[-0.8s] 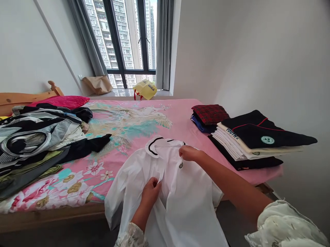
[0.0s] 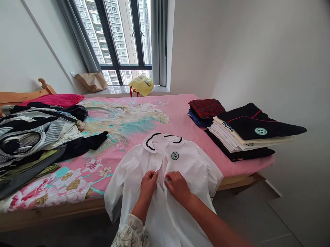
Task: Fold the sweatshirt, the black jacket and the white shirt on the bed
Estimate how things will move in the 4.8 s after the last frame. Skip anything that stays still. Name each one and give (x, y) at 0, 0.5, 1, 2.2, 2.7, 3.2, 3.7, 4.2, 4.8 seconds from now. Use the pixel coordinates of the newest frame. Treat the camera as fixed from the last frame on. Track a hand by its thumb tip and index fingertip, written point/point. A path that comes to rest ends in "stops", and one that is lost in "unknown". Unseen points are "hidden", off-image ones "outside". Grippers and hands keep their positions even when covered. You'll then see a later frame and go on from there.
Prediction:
left hand: (158, 172)/(157, 177) (164, 169)/(162, 174) (164, 169)/(163, 175) (162, 182)/(163, 184) (163, 179)/(166, 180) (164, 178)/(166, 174) (163, 180)/(165, 179) (165, 180)/(162, 178) (157, 170)/(159, 168)
right hand: (168, 181)/(167, 181) (168, 180)/(167, 181) (168, 180)/(167, 182) (169, 181)/(168, 182) (170, 179)/(169, 181) (170, 177)/(169, 180) (168, 179)/(170, 182) (167, 180)/(168, 183) (172, 157)/(169, 155)

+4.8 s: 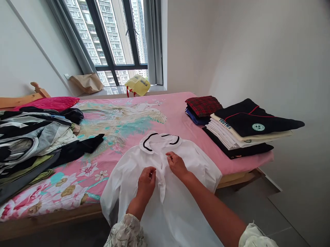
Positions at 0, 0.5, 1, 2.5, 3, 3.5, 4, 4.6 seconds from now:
white shirt with black-trimmed collar: (162, 189) (161, 179) (159, 177) (159, 177) (158, 174) stops
left hand: (154, 172)/(156, 170) (152, 154)/(157, 151) (152, 158)/(147, 156) (156, 161)/(155, 158) (156, 162)/(155, 158) (156, 164)/(156, 158) stops
right hand: (169, 157)/(166, 156) (165, 148)/(164, 147) (166, 158)/(165, 158) (161, 161)/(159, 163) (160, 163)/(159, 165) (160, 164)/(160, 164) stops

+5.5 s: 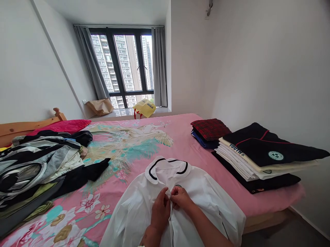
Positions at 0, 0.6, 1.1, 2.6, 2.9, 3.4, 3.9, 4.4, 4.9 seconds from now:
white shirt with black-trimmed collar: (171, 210) (171, 216) (171, 216) (172, 202) stops
left hand: (168, 200)/(167, 189) (169, 198)/(167, 188) (166, 195)/(164, 190) (169, 176)/(171, 171) (167, 176)/(172, 174) (170, 177)/(173, 177) (169, 176)/(172, 175) (169, 177)/(173, 173) (169, 179)/(173, 176)
right hand: (171, 198)/(172, 193) (171, 196)/(173, 192) (173, 182)/(172, 180) (175, 177)/(174, 179) (175, 178)/(174, 179) (175, 180)/(176, 180) (175, 179)/(177, 181) (175, 179)/(177, 182) (174, 179)/(175, 179)

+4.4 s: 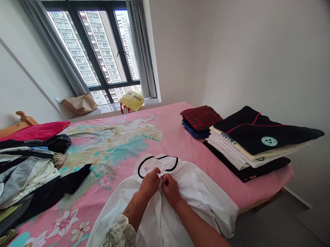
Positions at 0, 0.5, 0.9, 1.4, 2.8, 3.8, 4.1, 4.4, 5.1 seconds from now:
white shirt with black-trimmed collar: (161, 207) (161, 208) (161, 205) (162, 201) (161, 196) (163, 218) (163, 223) stops
right hand: (163, 181)/(165, 184) (163, 181)/(163, 181) (162, 179)/(165, 179) (160, 180)/(164, 180) (160, 180)/(164, 179) (184, 211)/(178, 202) stops

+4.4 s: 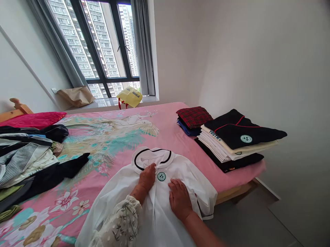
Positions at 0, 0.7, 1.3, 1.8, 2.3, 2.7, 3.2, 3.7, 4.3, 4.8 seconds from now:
white shirt with black-trimmed collar: (155, 202) (154, 201) (155, 202) (152, 207) (152, 214) (151, 215) (153, 197) (155, 197) (155, 197) (148, 201)
left hand: (153, 170)/(156, 167) (149, 169)/(155, 165) (137, 162)/(139, 157) (134, 180)/(140, 170) (132, 187)/(135, 177) (128, 180)/(130, 180) (120, 151)/(121, 150) (118, 174)/(115, 181) (119, 176)/(120, 174) (102, 179)/(106, 181)
right hand: (173, 193)/(168, 186) (173, 194)/(168, 186) (173, 194)/(168, 186) (166, 163)/(166, 157) (175, 167)/(171, 167) (174, 169)/(174, 170) (164, 140)/(171, 142) (186, 160)/(186, 165) (179, 161)/(180, 162) (184, 157)/(185, 159)

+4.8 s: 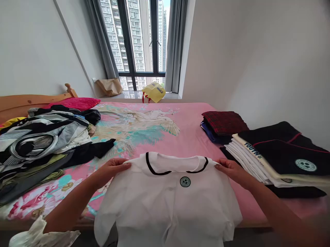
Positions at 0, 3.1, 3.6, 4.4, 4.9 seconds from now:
white shirt with black-trimmed collar: (172, 202) (1, 115) (174, 171) (177, 174) (175, 180)
right hand: (215, 165)/(214, 168) (156, 10)/(161, 17) (257, 145)/(255, 142) (216, 234)/(213, 231) outside

